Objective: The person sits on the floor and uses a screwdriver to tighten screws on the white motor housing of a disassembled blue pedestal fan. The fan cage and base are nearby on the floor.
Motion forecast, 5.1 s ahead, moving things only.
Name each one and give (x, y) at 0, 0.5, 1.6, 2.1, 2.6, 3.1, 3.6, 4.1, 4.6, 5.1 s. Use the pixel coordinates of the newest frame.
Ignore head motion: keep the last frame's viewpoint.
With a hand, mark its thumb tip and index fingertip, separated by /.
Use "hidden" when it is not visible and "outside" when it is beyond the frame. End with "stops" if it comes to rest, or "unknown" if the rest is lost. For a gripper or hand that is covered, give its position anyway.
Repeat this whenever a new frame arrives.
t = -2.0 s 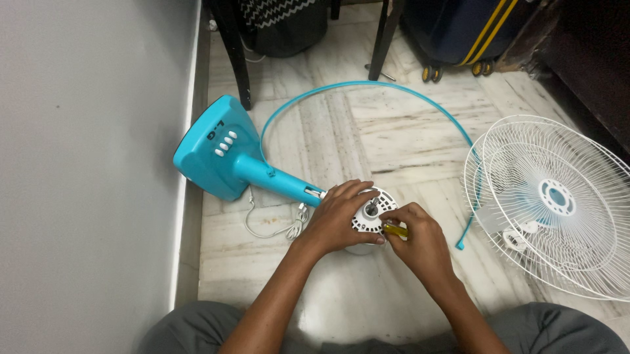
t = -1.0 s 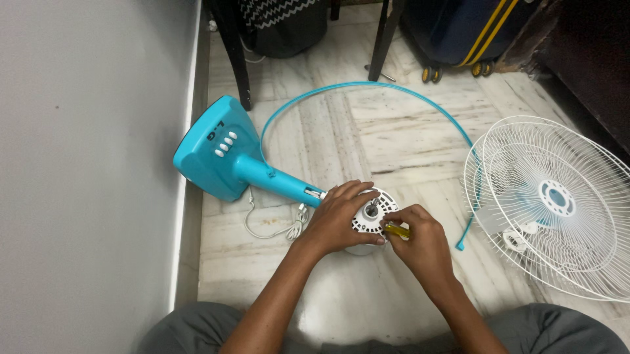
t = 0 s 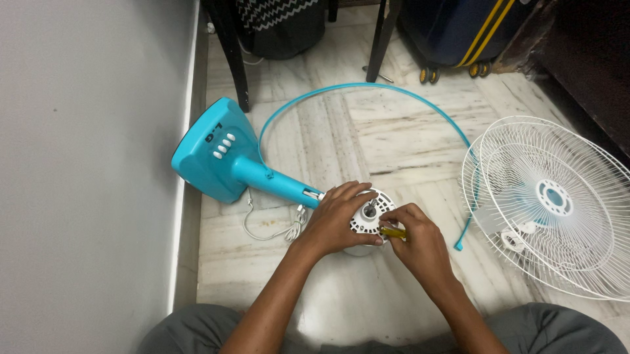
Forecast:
yellow-handled screwdriver: (392, 232) (390, 233) (389, 233) (393, 229) (392, 235) (453, 212) (456, 219) (449, 219) (454, 218) (469, 218)
left hand: (380, 249)/(374, 195) (380, 248)/(374, 195) (379, 247)/(373, 194) (379, 247)/(374, 195) (380, 247)/(374, 195) (381, 247)/(375, 195) (380, 247)/(376, 196) (379, 246)/(375, 195) (381, 246)/(376, 196) (366, 260)/(373, 196)
right hand: (388, 232)/(385, 219) (388, 233)/(385, 220) (388, 232)/(383, 219) (384, 231)/(385, 215) (386, 233)/(383, 216) (431, 205)/(435, 198) (443, 217)/(448, 219) (441, 217)/(448, 219) (443, 218)/(452, 214) (460, 208)/(460, 212)

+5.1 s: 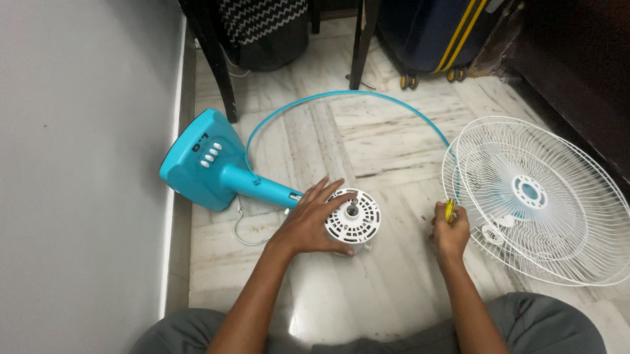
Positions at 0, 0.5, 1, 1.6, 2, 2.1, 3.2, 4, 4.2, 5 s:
blue fan body with white motor housing: (249, 184) (245, 193) (245, 214) stops
yellow-handled screwdriver: (449, 212) (441, 205) (428, 198) (391, 201) (387, 203) (387, 203) (372, 206) stops
left hand: (349, 258)/(354, 195) (364, 248)/(350, 195) (374, 239)/(343, 194) (376, 232)/(342, 190) (384, 238)/(345, 187) (384, 239)/(344, 187) (372, 246)/(342, 182) stops
right hand: (439, 204)/(441, 208) (438, 203)/(436, 197) (430, 191)/(431, 183) (388, 203)/(399, 191) (384, 204)/(397, 191) (384, 205)/(397, 192) (374, 214)/(374, 191) (370, 206)/(373, 188) stops

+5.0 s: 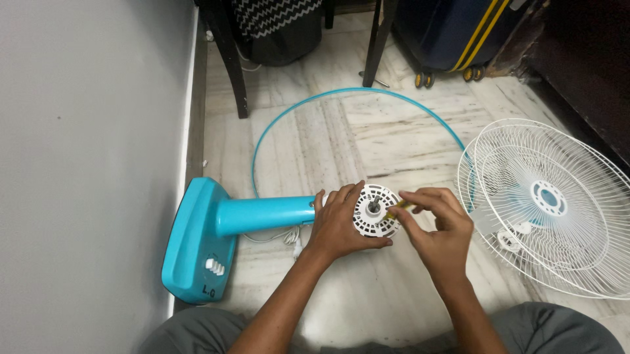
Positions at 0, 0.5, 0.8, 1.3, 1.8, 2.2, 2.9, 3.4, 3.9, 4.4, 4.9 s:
right hand: (393, 209)/(401, 192) (397, 209)/(406, 194) (402, 211)/(400, 198) (387, 212)/(401, 203) (401, 208)/(399, 195) (384, 211)/(405, 208) (396, 216)/(388, 199) (390, 208)/(397, 197) (401, 207)/(395, 189) (389, 213)/(398, 199) (387, 220)/(386, 194)

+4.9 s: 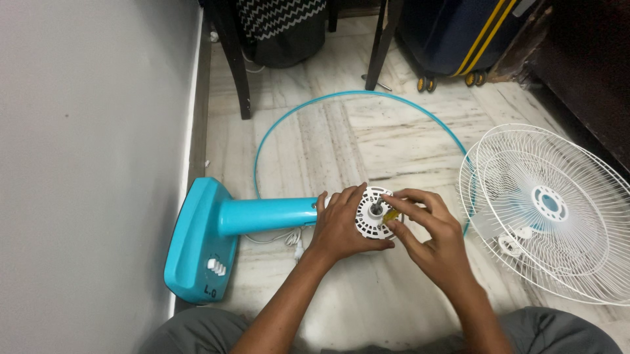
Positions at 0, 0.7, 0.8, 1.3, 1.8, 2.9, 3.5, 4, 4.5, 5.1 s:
yellow-handled screwdriver: (391, 215) (394, 214) (394, 212) (399, 215) (394, 215) (391, 216) (396, 215) (397, 215) (405, 226) (398, 230)
right hand: (390, 224)/(390, 198) (395, 218)/(403, 202) (397, 218)/(399, 199) (392, 214)/(409, 199) (393, 222)/(399, 204) (391, 222)/(386, 196) (395, 220)/(401, 203) (404, 225)/(393, 196) (390, 232)/(392, 218) (385, 230)/(384, 226)

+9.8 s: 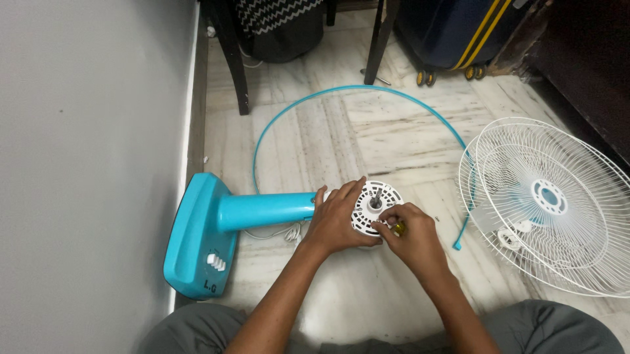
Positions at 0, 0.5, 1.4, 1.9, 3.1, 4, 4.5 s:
yellow-handled screwdriver: (398, 227) (396, 228) (394, 230) (431, 215) (443, 249) (387, 208) (388, 208)
right hand: (376, 225)/(383, 215) (381, 227)/(377, 219) (377, 223)/(380, 216) (411, 205)/(411, 199) (443, 223)/(453, 217) (384, 209)/(390, 196) (382, 209)/(389, 197)

